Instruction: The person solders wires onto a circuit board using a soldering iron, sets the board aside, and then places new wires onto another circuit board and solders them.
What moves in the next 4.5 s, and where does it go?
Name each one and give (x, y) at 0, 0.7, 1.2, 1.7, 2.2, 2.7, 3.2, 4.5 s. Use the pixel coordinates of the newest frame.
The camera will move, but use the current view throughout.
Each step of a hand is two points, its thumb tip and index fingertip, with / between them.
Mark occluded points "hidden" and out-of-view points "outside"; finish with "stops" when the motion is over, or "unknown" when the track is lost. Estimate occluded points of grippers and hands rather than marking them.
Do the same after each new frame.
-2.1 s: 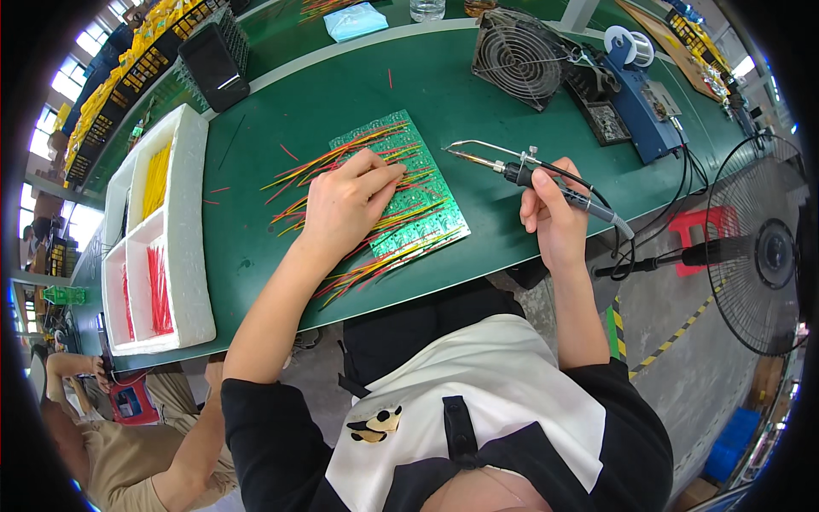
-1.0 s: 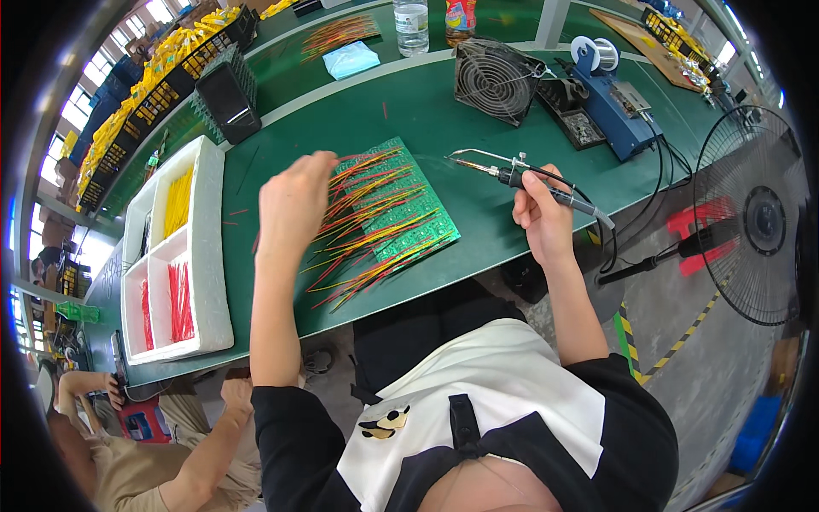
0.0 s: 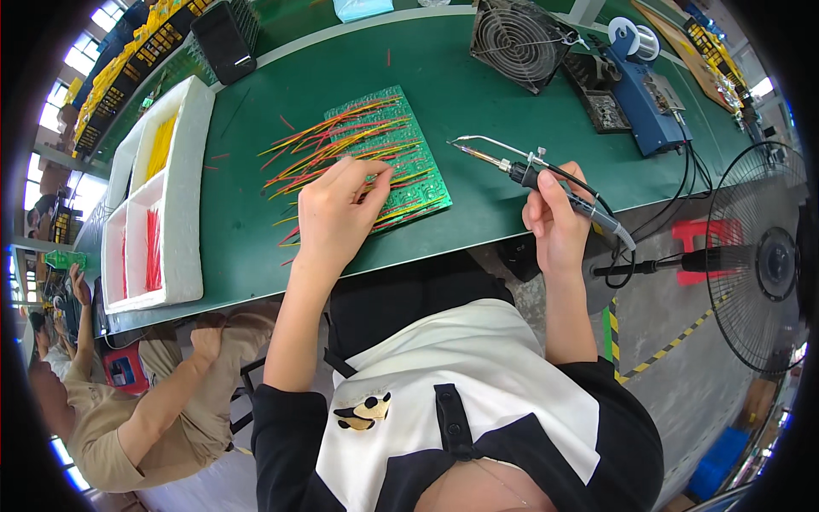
soldering iron: (534, 178) (532, 180) (528, 181) (518, 184) (513, 186) (515, 183) (517, 181) (527, 178)
circuit board with red and yellow wires: (386, 159) (386, 159) (386, 159) (386, 159) (386, 159) (386, 159) (386, 159) (367, 137)
left hand: (385, 178)/(382, 176) (388, 184)/(389, 179) (393, 189)/(395, 178) (392, 188)/(395, 172) (392, 186)/(395, 173) (391, 184)/(395, 173) (390, 182)/(392, 172) (361, 197)/(354, 190)
right hand: (545, 172)/(551, 185) (543, 176)/(549, 187) (538, 176)/(545, 186) (526, 178)/(534, 186) (520, 180)/(529, 188) unknown

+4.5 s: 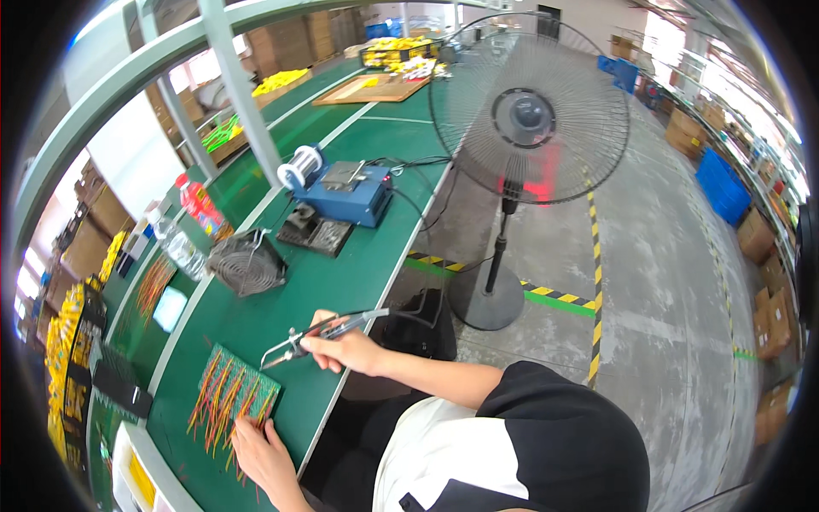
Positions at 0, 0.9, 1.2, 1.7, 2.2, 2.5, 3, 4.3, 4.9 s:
soldering iron: (317, 337) (325, 322) (325, 324) (324, 328) (319, 330) (322, 328) (321, 335) (322, 324) (398, 133)
circuit board with red and yellow wires: (237, 392) (240, 379) stops
left hand: (264, 426)/(257, 426) (254, 396)/(251, 393) (260, 389)/(258, 388) (266, 392)/(263, 387) (265, 391)/(263, 388) (263, 393)/(262, 387) (265, 393)/(265, 387) (266, 387)/(264, 382) (260, 394)/(257, 389)
right hand: (306, 339)/(316, 340) (327, 313)/(335, 315) (326, 316)/(336, 317) (325, 321)/(337, 322) (321, 326)/(331, 324) (324, 322)/(333, 322) (320, 327)/(331, 326) (323, 319)/(329, 319) (386, 134)/(391, 135)

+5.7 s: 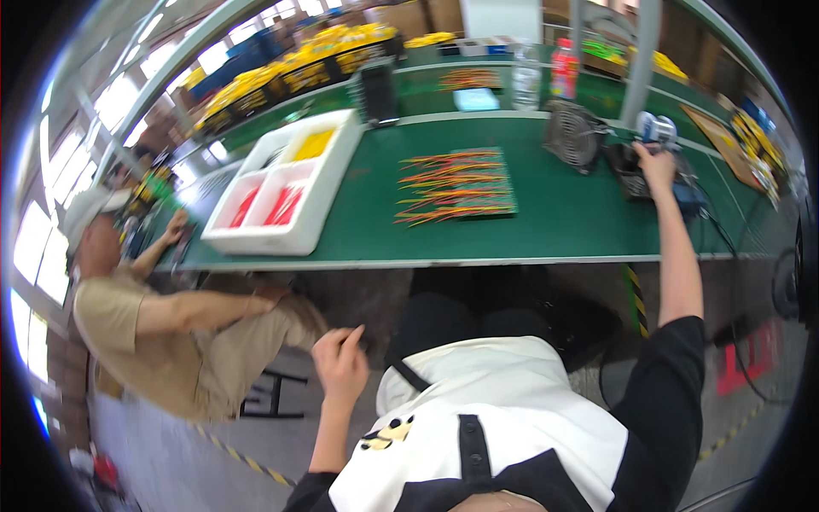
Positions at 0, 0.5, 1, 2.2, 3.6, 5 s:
left hand: (354, 350)/(360, 332) (357, 365)/(354, 349) (371, 252)/(363, 230) (378, 259)/(376, 247) (465, 295)/(466, 290) (368, 330)/(370, 319)
right hand: (633, 144)/(638, 152) (600, 158)/(614, 172) (389, 114)/(409, 99) (357, 110)/(395, 91) (441, 32)/(428, 39) (400, 35)/(404, 37)

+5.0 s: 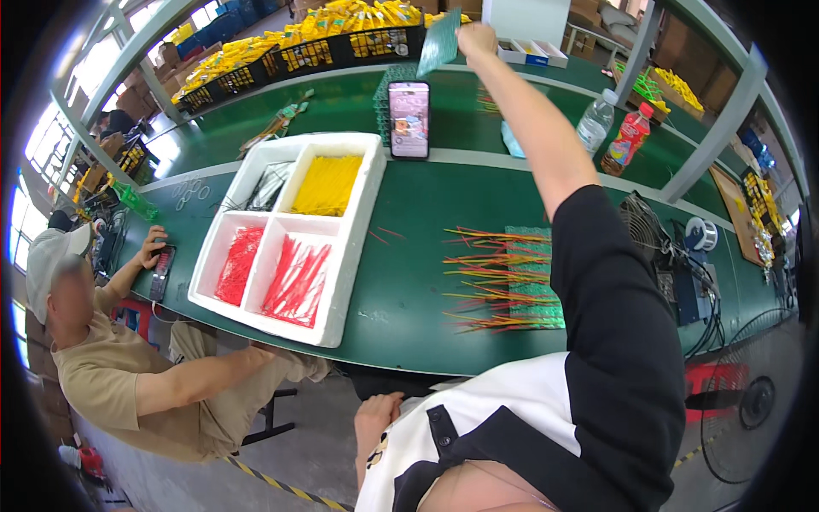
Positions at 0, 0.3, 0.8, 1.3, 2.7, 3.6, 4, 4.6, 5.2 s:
soldering iron: (691, 266) (691, 266) (691, 266) (691, 266) (694, 276) (646, 297) (645, 292) (633, 290) (626, 304)
circuit board with red and yellow wires: (535, 276) (540, 278) (538, 240) (548, 51) hidden hidden hidden hidden hidden
bare green circuit board: (440, 42) (578, 101) (596, 328) (560, 305) (528, 299) (518, 298) stops
small bunch of short red wires: hidden hidden hidden hidden hidden (234, 254) (236, 248) (270, 204) (464, 237)
left hand: (400, 406)/(402, 397) (490, 341)/(502, 320) (531, 262)/(541, 245) (541, 53)/(545, 50) (519, 359)/(531, 302) (240, 265)/(240, 248) (231, 250)/(229, 247) (263, 207)/(268, 200) (278, 203)/(279, 189)
right hand: (460, 31)/(464, 34) (617, 78)/(610, 78) (624, 339)/(624, 343) (591, 318)/(587, 321) (694, 271)/(692, 276) (674, 314)/(653, 292) (666, 305)/(646, 285) (640, 292)/(634, 288) (631, 306)/(628, 298)

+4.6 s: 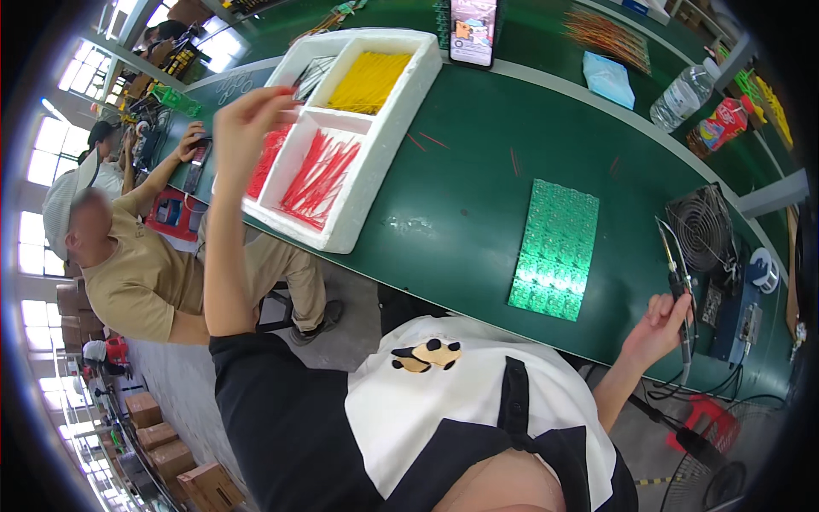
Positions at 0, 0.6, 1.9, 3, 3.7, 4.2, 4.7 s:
soldering iron: (678, 292) (667, 305) (649, 288) (651, 257) (600, 246) stops
small bunch of short red wires: (282, 100) (502, 160) stops
bunch of short red wires: hidden hidden (256, 155) hidden (460, 148) stops
short red wire: hidden hidden hidden (500, 165) (529, 201) hidden hidden
left hand: (284, 103)/(292, 95) (303, 98)/(307, 84) (255, 156)/(253, 154) (493, 169)/(493, 165) (506, 205)/(517, 196) unknown
right hand: (684, 299)/(680, 291) (670, 309)/(670, 299) (657, 292)/(654, 287) (647, 254)/(651, 251) (601, 243)/(605, 250) stops

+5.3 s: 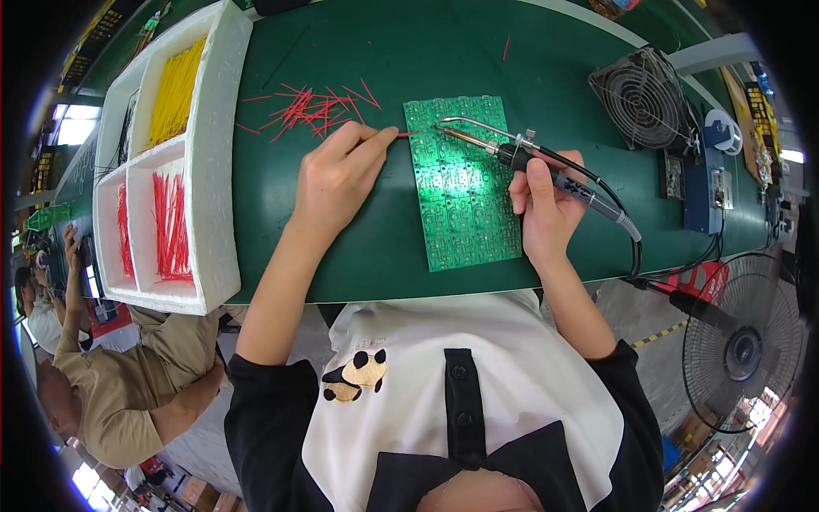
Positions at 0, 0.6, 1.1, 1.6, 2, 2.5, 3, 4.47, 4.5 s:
soldering iron: (527, 161) (529, 189) (523, 193) (518, 196) (544, 192) (549, 208) (527, 230) (548, 227) (550, 227)
short red wire: hidden (332, 143) (332, 143) (332, 143) (332, 143) (338, 145) (420, 200) (404, 205) (404, 205)
left hand: (379, 146)/(391, 131) (393, 171)/(394, 164) (394, 179)/(400, 169) (392, 176)/(401, 166) (394, 174)/(403, 161) (328, 149)/(321, 147) (396, 211)/(404, 202) (322, 139)/(323, 132) (322, 138)/(321, 131)
right hand: (532, 161)/(539, 160) (530, 188)/(542, 189) unknown

